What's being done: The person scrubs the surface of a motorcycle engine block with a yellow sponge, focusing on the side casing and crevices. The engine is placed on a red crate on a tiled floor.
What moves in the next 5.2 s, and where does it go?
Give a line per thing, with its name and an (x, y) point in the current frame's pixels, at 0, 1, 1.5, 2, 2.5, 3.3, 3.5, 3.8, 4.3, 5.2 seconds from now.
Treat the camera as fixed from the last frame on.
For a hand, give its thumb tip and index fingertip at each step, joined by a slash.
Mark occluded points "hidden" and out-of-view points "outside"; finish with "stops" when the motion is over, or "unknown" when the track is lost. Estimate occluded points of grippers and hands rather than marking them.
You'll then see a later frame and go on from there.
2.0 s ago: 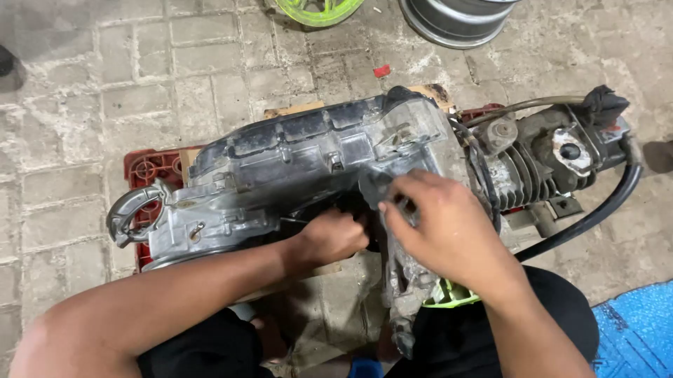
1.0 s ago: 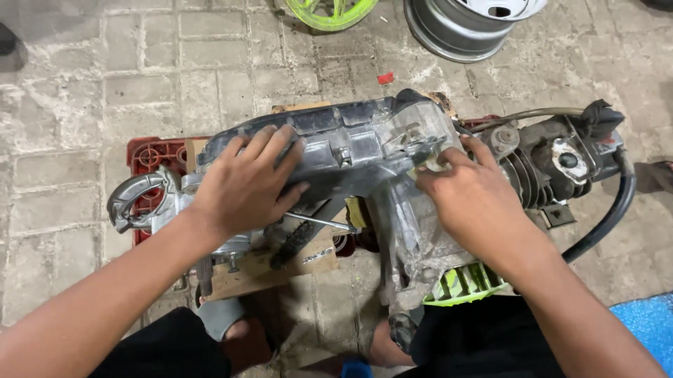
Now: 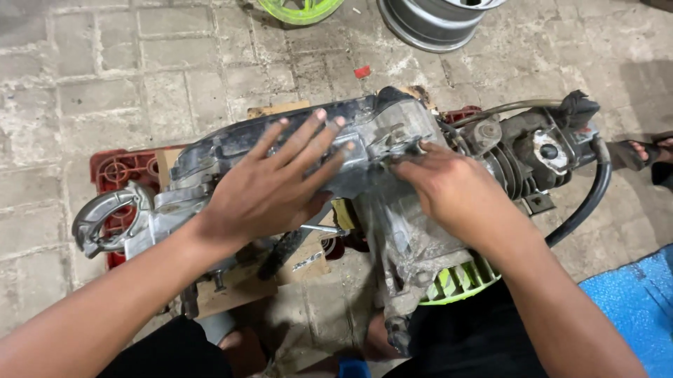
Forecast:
small yellow and grey scrubbing pad: (391, 163) (401, 162) (412, 158) (421, 151) (426, 157) (433, 168) (424, 152) (428, 165) (383, 191) (384, 191)
left hand: (330, 204)/(349, 145) (314, 187)/(342, 145) (328, 198)/(341, 143) (325, 195)/(340, 145) (324, 193)/(341, 143) (326, 198)/(339, 143) (323, 190)/(340, 144) (328, 196)/(340, 144) (329, 191)/(339, 145) (324, 190)/(337, 146)
right hand: (422, 170)/(393, 174) (422, 191)/(400, 185) (411, 181)/(407, 179) (443, 162)/(420, 164) (443, 169)/(421, 173) (458, 198)/(445, 205) (447, 156)/(422, 165) (447, 191)/(422, 188) (405, 223)/(392, 212) (406, 203)/(391, 215)

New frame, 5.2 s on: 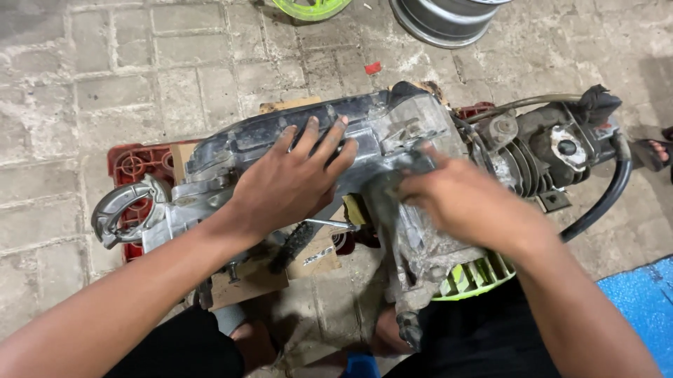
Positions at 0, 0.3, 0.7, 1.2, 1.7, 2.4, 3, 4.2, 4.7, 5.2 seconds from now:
small yellow and grey scrubbing pad: (397, 187) (422, 180) (428, 177) (407, 186) (387, 194) (387, 185) (391, 184) (419, 163) (391, 184) (390, 188)
right hand: (419, 199)/(405, 212) (452, 186)/(423, 189) (440, 176)/(419, 181) (424, 200)/(394, 193) (405, 206)/(387, 210) (413, 195)/(394, 197) (433, 192)/(400, 196) (442, 170)/(419, 169) (411, 192)/(392, 210) (424, 196)/(397, 205)

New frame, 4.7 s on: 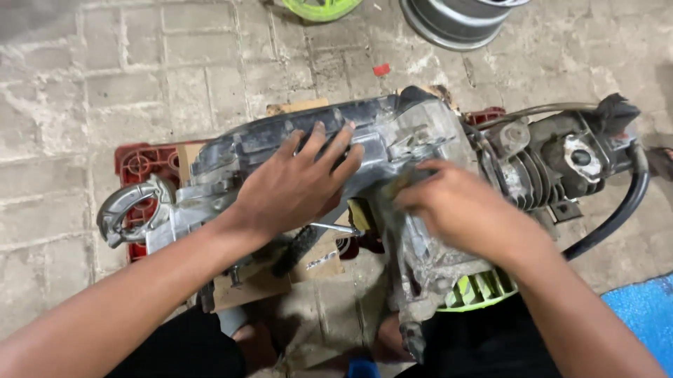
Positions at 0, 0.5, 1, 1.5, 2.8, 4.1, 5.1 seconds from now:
small yellow and grey scrubbing pad: (396, 190) (395, 195) (418, 179) (407, 170) (413, 188) (412, 212) (408, 205)
right hand: (417, 199)/(396, 217) (430, 203)/(402, 211) (436, 189)/(425, 195) (428, 192)/(417, 180) (429, 180)/(427, 174) (409, 220)/(422, 229) (409, 212)/(414, 218)

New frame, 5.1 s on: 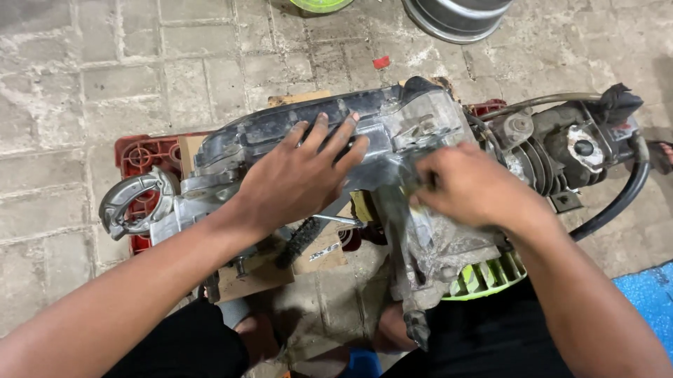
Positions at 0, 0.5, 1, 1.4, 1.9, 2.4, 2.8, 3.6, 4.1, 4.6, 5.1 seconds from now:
small yellow and grey scrubbing pad: (414, 195) (421, 212) (416, 189) (416, 200) (419, 208) (413, 192) (416, 206) (417, 208) (411, 194) (435, 170) (405, 201)
right hand: (415, 202)/(420, 209) (418, 220)/(423, 217) (413, 194)/(417, 198) (422, 198)/(419, 214) (415, 215)/(419, 214) (415, 183)/(410, 198) (419, 208)/(426, 223) (410, 217)/(416, 213) (416, 190)/(417, 197) (443, 169)/(452, 172) (399, 202)/(398, 198)

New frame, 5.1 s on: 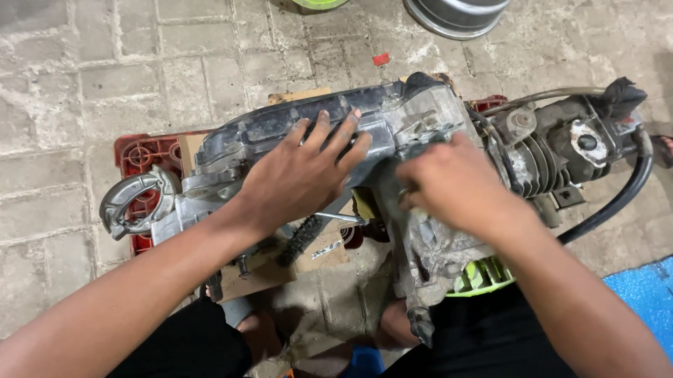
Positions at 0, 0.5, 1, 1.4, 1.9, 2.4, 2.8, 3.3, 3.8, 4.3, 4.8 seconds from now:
small yellow and grey scrubbing pad: (407, 197) (412, 227) (409, 222) (416, 235) (413, 226) (410, 238) (409, 232) (411, 232) (411, 208) (416, 223) (417, 211)
right hand: (400, 198)/(400, 194) (413, 244)/(405, 218) (409, 224)/(409, 223) (431, 239)/(423, 239) (403, 228)/(416, 224) (415, 253)/(409, 240) (411, 233)/(421, 235) (416, 233)/(422, 246) (412, 219)/(407, 206) (418, 239)/(423, 228) (418, 223)/(416, 195)

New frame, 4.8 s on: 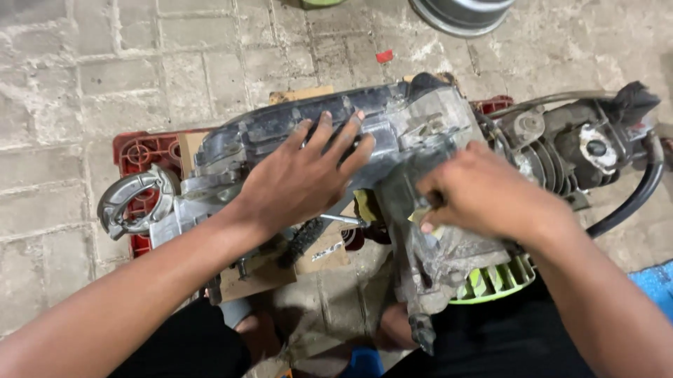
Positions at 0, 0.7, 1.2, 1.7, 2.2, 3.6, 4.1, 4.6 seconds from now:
small yellow and grey scrubbing pad: (421, 216) (420, 218) (415, 232) (420, 219) (416, 229) (436, 181) (416, 191) (407, 188)
left hand: (350, 183)/(367, 136) (351, 181)/(366, 133) (354, 182)/(367, 135) (348, 183)/(367, 133) (351, 185)/(369, 135) (389, 281)/(419, 249) (400, 194)/(405, 205) (422, 208)/(412, 219)
right hand: (421, 229)/(419, 199) (418, 235)/(418, 215) (417, 250)/(420, 232) (421, 232)/(425, 221) (414, 241)/(418, 229) (452, 178)/(462, 177) (441, 195)/(443, 181) (425, 224)/(417, 192)

